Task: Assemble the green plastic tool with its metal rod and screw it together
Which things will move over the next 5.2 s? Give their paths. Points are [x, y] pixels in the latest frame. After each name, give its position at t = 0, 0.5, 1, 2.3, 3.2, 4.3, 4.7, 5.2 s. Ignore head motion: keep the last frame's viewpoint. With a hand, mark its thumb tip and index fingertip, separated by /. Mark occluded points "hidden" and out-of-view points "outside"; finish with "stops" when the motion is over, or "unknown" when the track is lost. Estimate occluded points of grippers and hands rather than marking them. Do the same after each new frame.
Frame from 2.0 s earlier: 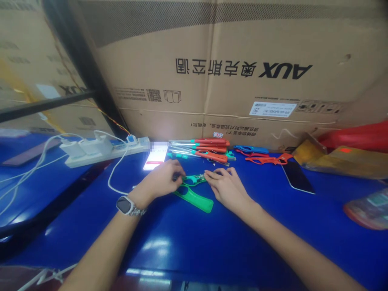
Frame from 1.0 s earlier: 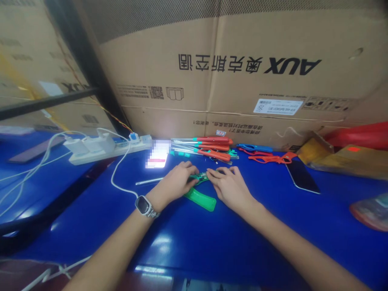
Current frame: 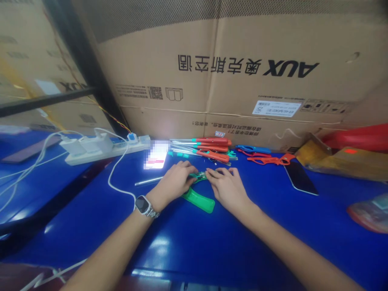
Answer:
silver metal rod: [152, 180] [153, 178] [154, 177] [153, 177] [147, 180] hidden hidden [165, 173]
left hand: [196, 178]/[198, 175] [196, 177]/[197, 174] [195, 177]/[198, 174] [195, 177]/[194, 176] [179, 176]/[184, 179] [176, 173]/[185, 170] [180, 176]/[185, 176] [183, 174]/[189, 172]
right hand: [212, 181]/[205, 175] [212, 181]/[205, 173] [211, 181]/[204, 173] [205, 178]/[202, 171] [199, 180]/[196, 178] [201, 178]/[198, 175] stops

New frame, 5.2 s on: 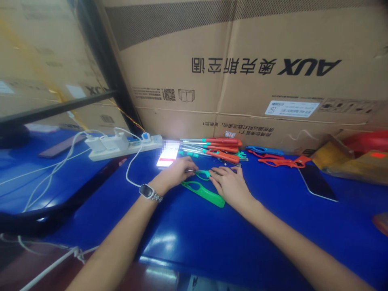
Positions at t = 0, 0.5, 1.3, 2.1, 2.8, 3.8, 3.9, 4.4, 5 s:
silver metal rod: [176, 171] [173, 171] [169, 169] [184, 172] stops
left hand: [193, 173]/[199, 171] [186, 174]/[192, 168] [204, 163]/[192, 171] [194, 176]/[195, 170] [189, 173]/[193, 171] [194, 176]/[196, 171] [194, 175]/[196, 172] [184, 176]/[194, 172] [186, 172]/[194, 171]
right hand: [212, 177]/[208, 174] [211, 176]/[208, 174] [211, 177]/[208, 173] [212, 177]/[208, 175] [212, 177]/[208, 174] [212, 176]/[207, 175] [212, 176]/[207, 174] [211, 176]/[207, 172] [199, 172]/[197, 170]

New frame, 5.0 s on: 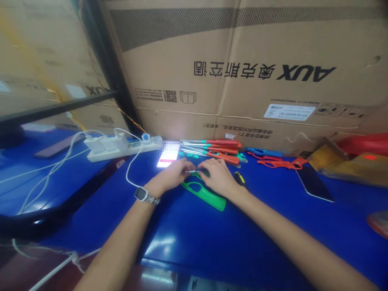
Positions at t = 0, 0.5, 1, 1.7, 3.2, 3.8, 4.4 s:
silver metal rod: [182, 172] [174, 172] [173, 170] [172, 170] [172, 174] [181, 177] hidden
right hand: [200, 173]/[197, 171] [200, 173]/[200, 173] [199, 175]/[199, 172] [198, 174]/[197, 174] [194, 175]/[193, 178] stops

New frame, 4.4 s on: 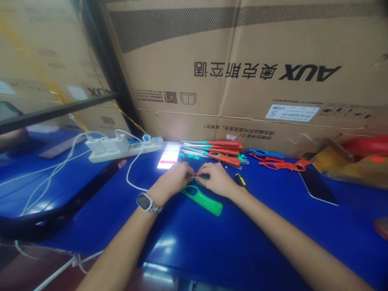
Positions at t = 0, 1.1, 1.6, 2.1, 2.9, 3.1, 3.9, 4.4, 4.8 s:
green plastic cover half: [204, 200] [204, 200] [204, 200] [204, 200] [212, 175] [216, 173] [211, 175] [215, 177] [214, 177]
silver metal rod: hidden [173, 172] [173, 171] [172, 172] [173, 172] [173, 172] [185, 173] [181, 173] [185, 173]
left hand: [191, 179]/[195, 179] [198, 177]/[205, 177] [203, 178]/[207, 175] [202, 178]/[208, 173] [211, 179]/[210, 177] [209, 168]/[206, 166] [199, 184]/[201, 170] [196, 174]/[203, 173] [196, 175]/[204, 174]
right hand: [197, 178]/[195, 178] [212, 181]/[208, 178] [212, 180]/[209, 177] [213, 179]/[210, 174] [225, 181]/[220, 179] [225, 168]/[220, 173] [214, 181]/[213, 173] [217, 182]/[216, 175] [217, 183]/[218, 178]

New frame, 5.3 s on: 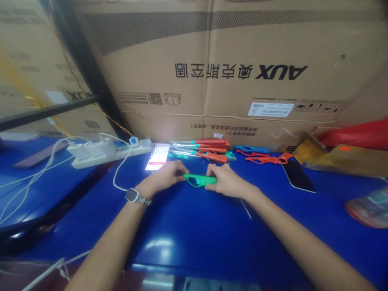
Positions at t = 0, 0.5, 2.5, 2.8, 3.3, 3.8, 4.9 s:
green plastic tool body: [201, 181] [197, 172] [200, 169] [200, 175] [201, 175] [200, 175] [163, 184]
green plastic cover half: [201, 179] [197, 171] [199, 169] [199, 175] [200, 175] [200, 176] [164, 186]
silver metal rod: [170, 162] [167, 150] [229, 150] [231, 160] [230, 160] [229, 162] [200, 158]
left hand: [185, 178]/[189, 175] [183, 163]/[190, 162] [210, 170]/[208, 174] [209, 176]/[210, 178] [210, 176]/[207, 180] [207, 176]/[206, 181] [187, 171]/[186, 175]
right hand: [207, 188]/[209, 180] [197, 178]/[193, 172] [209, 165]/[212, 173] [207, 166]/[212, 175] [212, 162]/[216, 167] [209, 164]/[214, 170] [205, 155]/[207, 157]

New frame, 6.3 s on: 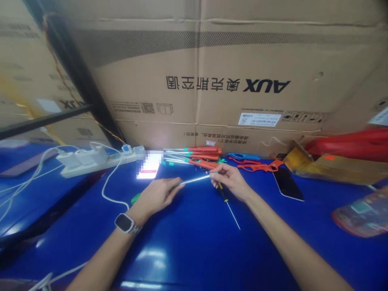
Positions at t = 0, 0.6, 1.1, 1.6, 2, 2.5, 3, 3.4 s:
right hand: [211, 175]/[213, 175] [210, 171]/[212, 172] [216, 161]/[210, 167] [211, 164]/[202, 167] [210, 164]/[204, 160] [213, 164]/[209, 165] [210, 169]/[214, 178] [211, 169]/[220, 184]

